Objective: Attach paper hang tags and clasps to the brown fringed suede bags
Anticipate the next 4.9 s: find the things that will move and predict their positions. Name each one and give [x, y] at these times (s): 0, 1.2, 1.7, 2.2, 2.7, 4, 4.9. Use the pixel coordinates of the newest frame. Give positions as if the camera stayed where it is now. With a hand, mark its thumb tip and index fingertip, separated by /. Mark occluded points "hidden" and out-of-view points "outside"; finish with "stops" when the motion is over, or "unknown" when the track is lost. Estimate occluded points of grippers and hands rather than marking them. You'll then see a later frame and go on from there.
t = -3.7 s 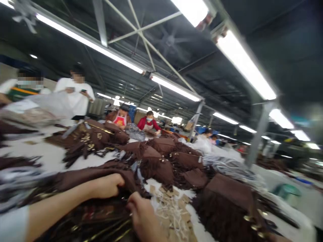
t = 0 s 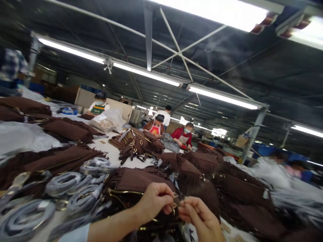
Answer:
brown fringed suede bag: [139, 185] [142, 184] [141, 185] [158, 193] [149, 191] [147, 192] [148, 187]
coiled strap in plastic wrap: hidden outside outside outside [158, 216] hidden hidden
left hand: [173, 203]/[173, 200] [176, 205]/[176, 210] [176, 205]/[178, 210] [143, 182]/[141, 185] [141, 199]/[147, 187] [96, 220]/[109, 221] [106, 191]/[101, 200]
right hand: [185, 205]/[183, 207] [182, 205]/[178, 206] [182, 219]/[178, 220] unknown

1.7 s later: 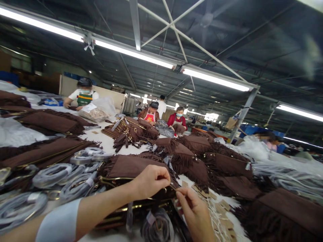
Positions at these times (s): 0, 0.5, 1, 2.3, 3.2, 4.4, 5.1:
brown fringed suede bag: [134, 169] [151, 174] [142, 174] [141, 175] [140, 171] [137, 173] [137, 172]
coiled strap in plastic wrap: [157, 227] [157, 227] [143, 200] hidden hidden hidden hidden
left hand: [167, 183]/[169, 188] [136, 166]/[134, 169] [134, 182]/[140, 171] [87, 207]/[102, 205] [96, 179]/[91, 187] [139, 198]/[138, 208] [142, 194]/[140, 205]

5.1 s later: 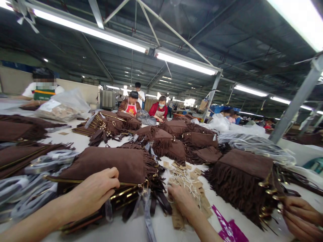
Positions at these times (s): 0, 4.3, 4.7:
paper hang tag with white string: hidden [159, 194] [158, 187]
left hand: [116, 186]/[115, 196] [137, 206]/[143, 196] [141, 196]/[140, 197]
right hand: [173, 194]/[170, 198] [161, 193]/[163, 200] [158, 187]/[158, 195]

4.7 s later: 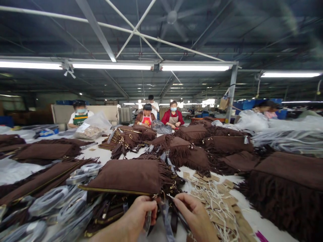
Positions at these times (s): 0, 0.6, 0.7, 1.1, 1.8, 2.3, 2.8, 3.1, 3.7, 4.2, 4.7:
paper hang tag with white string: [174, 200] [165, 210] [166, 209] [160, 226] [161, 210] [158, 211] [155, 211] [155, 209] [156, 207] [165, 215] [159, 221]
left hand: [156, 209]/[156, 210] [161, 206]/[159, 205] [161, 205]/[160, 204] [160, 207]/[158, 212] [152, 218]/[152, 218] [151, 220]/[150, 217] [154, 218]/[156, 215] [156, 208]/[156, 216] [157, 211]/[157, 212] [160, 212]/[156, 222] [166, 225]/[160, 230]
right hand: [173, 199]/[175, 209] [166, 208]/[166, 214] [165, 208]/[165, 214] [164, 227]/[163, 234] [167, 208]/[165, 217] [163, 208]/[160, 215] [161, 208]/[157, 214] [161, 207]/[157, 215] [157, 211]/[154, 214] [157, 206]/[154, 213] [158, 222]/[159, 227]

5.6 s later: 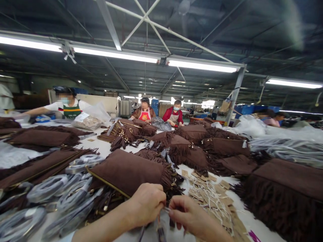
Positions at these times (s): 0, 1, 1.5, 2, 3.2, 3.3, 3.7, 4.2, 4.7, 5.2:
paper hang tag with white string: [174, 216] [179, 229] [175, 214] [176, 235] [156, 220] [155, 198] [158, 199] [164, 210] [168, 184] hidden
left hand: [160, 204]/[161, 211] [156, 206]/[164, 200] [163, 202]/[171, 200] [164, 224]/[189, 215] [157, 204]/[162, 205] [153, 193]/[157, 196] [156, 195]/[164, 202] [164, 201]/[171, 206] [170, 185]/[171, 182] unknown
right hand: [173, 216]/[172, 218] [174, 225]/[173, 228] [170, 217]/[170, 218] unknown

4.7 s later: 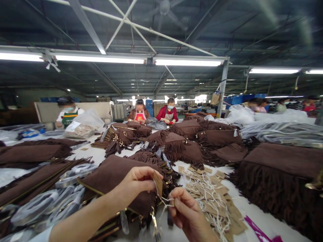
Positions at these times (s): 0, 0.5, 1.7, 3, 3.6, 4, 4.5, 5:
paper hang tag with white string: [158, 184] hidden outside outside outside [171, 241] [167, 240] outside
right hand: [174, 198]/[171, 196] [165, 210]/[163, 192] [203, 226]/[195, 210] [168, 207]/[168, 217] [163, 209]/[164, 216] [161, 207]/[160, 214] [154, 206]/[154, 215] [158, 207]/[158, 216]

